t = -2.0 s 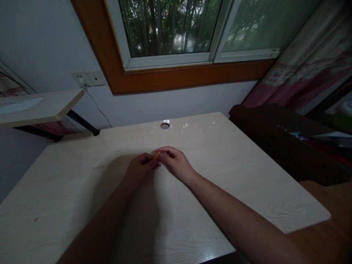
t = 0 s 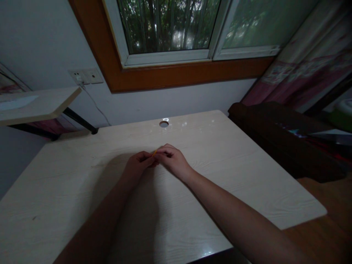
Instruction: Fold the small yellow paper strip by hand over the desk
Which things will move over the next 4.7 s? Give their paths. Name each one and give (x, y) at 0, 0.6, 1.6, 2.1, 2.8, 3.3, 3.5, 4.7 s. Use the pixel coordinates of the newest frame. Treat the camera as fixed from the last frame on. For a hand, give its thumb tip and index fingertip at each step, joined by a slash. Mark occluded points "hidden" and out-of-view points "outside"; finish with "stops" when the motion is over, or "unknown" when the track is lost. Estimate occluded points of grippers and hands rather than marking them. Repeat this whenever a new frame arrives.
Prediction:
left hand: (156, 157)/(155, 159) (157, 159)/(156, 161) (155, 157)/(154, 160) (152, 158)/(152, 156) (152, 156)/(151, 153) (150, 154)/(143, 148) (152, 154)/(151, 153) (152, 154)/(152, 158)

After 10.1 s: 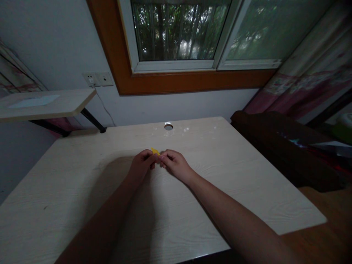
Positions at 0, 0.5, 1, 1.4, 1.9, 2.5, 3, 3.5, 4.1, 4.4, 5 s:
small yellow folded paper: (156, 152) (155, 152) (156, 152) (159, 155) stops
left hand: (158, 155)/(156, 160) (158, 156)/(155, 161) (154, 152)/(156, 156) (158, 154)/(160, 158) (159, 156)/(155, 152) (160, 157)/(157, 155) stops
right hand: (160, 157)/(160, 162) (159, 157)/(159, 164) (160, 157)/(159, 160) (162, 156)/(162, 154) (162, 156)/(163, 153) (163, 158)/(163, 154) (163, 159)/(163, 156) (164, 158)/(164, 156) (164, 158)/(162, 157) (164, 158)/(161, 157) (165, 155)/(163, 153)

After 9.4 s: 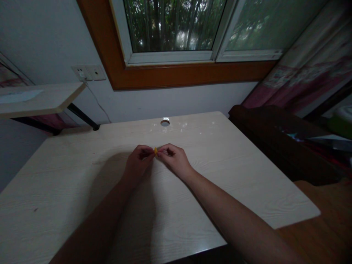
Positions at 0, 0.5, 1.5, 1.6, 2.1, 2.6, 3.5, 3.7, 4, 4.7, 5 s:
left hand: (155, 154)/(151, 150) (153, 153)/(148, 147) (156, 155)/(152, 151) (155, 154)/(151, 151) (155, 153)/(154, 152) (153, 152)/(153, 152) (159, 157)/(158, 159) (159, 158)/(158, 160) (160, 159)/(158, 160) (154, 155)/(154, 156) (154, 154)/(154, 155)

